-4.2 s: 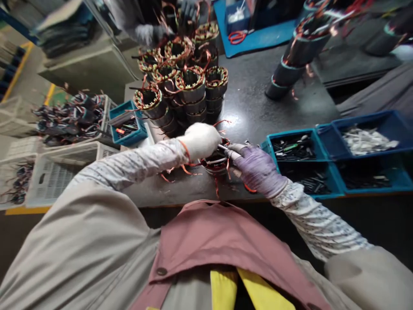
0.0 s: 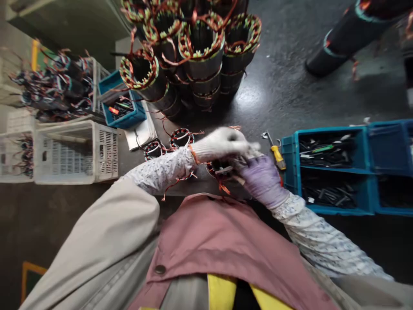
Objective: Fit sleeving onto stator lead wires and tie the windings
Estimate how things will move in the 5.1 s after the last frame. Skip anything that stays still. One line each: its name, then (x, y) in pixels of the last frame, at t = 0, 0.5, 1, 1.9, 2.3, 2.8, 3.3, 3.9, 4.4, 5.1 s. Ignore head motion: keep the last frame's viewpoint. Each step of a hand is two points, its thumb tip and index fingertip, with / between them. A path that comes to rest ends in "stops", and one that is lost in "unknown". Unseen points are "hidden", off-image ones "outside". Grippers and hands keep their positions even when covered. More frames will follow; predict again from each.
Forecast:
wound stator with sleeved leads: (222, 167) (225, 164) (224, 166) (227, 165) (223, 161) (220, 160) (205, 124) (206, 131) stops
left hand: (245, 153)/(238, 158) (229, 151)/(227, 153) (230, 152)/(229, 153) (221, 173)/(219, 171) (259, 210)/(249, 212) (230, 181)/(226, 175) (220, 133)/(217, 133) (222, 160)/(229, 148) (229, 159)/(224, 161) (232, 184)/(226, 184)
right hand: (233, 170)/(231, 160) (229, 173)/(226, 170) (234, 166)/(235, 167) (232, 177)/(230, 162) (236, 176)/(233, 163) (239, 126)/(227, 129) (232, 161)/(232, 149) (233, 152)/(227, 151) (232, 177)/(232, 161) (230, 175)/(229, 163)

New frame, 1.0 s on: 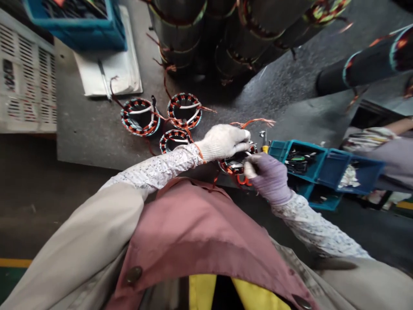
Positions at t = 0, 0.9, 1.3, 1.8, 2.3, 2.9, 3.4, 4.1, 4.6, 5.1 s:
wound stator with sleeved leads: (236, 159) (233, 158) (234, 154) (225, 149) (219, 98) (217, 109) stops
left hand: (248, 146)/(241, 145) (228, 165)/(224, 161) (272, 213)/(259, 212) (231, 174)/(225, 166) (233, 118)/(228, 117) (228, 150)/(239, 139) (231, 149)/(225, 150) (226, 174)/(220, 173) (219, 147)/(217, 145) (238, 153)/(228, 155)
right hand: (246, 161)/(242, 161) (235, 171)/(237, 155) (245, 173)/(243, 158) (277, 122)/(257, 119) (230, 152)/(232, 138) (238, 143)/(231, 140) (226, 167)/(230, 151) (225, 165)/(225, 152) (255, 135)/(240, 130) (263, 138)/(251, 130)

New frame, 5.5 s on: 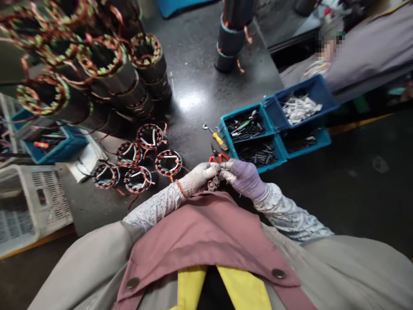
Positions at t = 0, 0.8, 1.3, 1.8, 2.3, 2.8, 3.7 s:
green and black marker pen: (242, 127) (242, 127) (242, 127) (198, 152) (192, 155) (162, 122) (148, 136)
left hand: (226, 164)/(227, 174) (208, 161)/(205, 161) (212, 178)/(208, 163) (163, 212)/(170, 201) (140, 215)/(148, 208) (143, 217)/(150, 211) (135, 222)/(146, 215)
right hand: (217, 169)/(215, 168) (271, 112)/(268, 109) (249, 128)/(256, 121) (162, 161)/(172, 162) (168, 166)/(175, 164) (142, 135)/(145, 132) (127, 155)/(131, 151)

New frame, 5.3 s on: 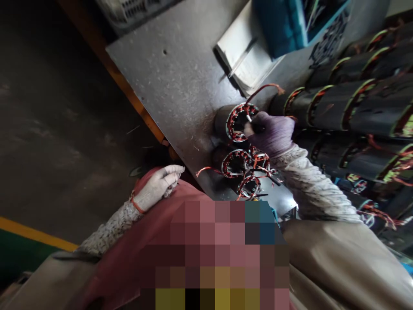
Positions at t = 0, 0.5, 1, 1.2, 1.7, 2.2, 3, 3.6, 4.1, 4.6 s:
wound stator with sleeved leads: (237, 123) (237, 123) (237, 123) (237, 123) (242, 126) (202, 98) outside hidden hidden hidden
wound stator with sleeved leads: (235, 164) (235, 164) (235, 164) (235, 164) (240, 168) (234, 153) hidden hidden hidden hidden
green and black marker pen: (254, 128) (277, 233) (268, 220) (266, 219) hidden hidden hidden hidden hidden hidden
left hand: (180, 174)/(184, 171) (259, 245)/(276, 210) (286, 230)/(286, 218) (254, 169)/(258, 149) (247, 131)/(248, 125) (205, 129)/(208, 116) unknown
right hand: (247, 125)/(255, 127) (284, 228)/(279, 229) unknown

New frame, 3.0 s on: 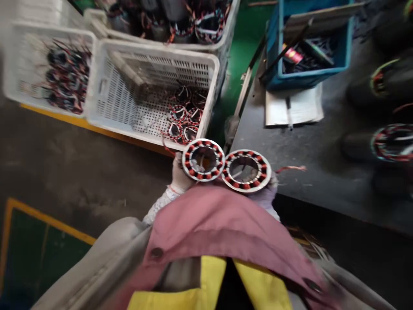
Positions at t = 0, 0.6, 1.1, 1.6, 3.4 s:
wound stator with sleeved leads: (203, 160) (135, 165) (122, 147) (108, 127) hidden
wound stator with sleeved leads: (247, 171) (94, 105) (113, 87) (123, 77) hidden
wound stator with sleeved leads: (387, 145) hidden hidden hidden outside
left hand: (177, 150)/(194, 151) (114, 164)/(124, 165) unknown
right hand: (267, 171)/(255, 168) (148, 115)/(153, 117) unknown

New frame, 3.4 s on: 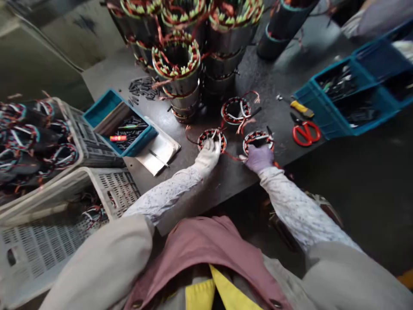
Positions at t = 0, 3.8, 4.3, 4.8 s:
wound stator with sleeved leads: (236, 112) (236, 112) (223, 147) (206, 192)
left hand: (212, 151)/(216, 144) (125, 224)/(126, 216) (193, 214)/(190, 206) (184, 204)/(189, 193)
right hand: (240, 157)/(246, 154) (227, 145)/(229, 129) unknown

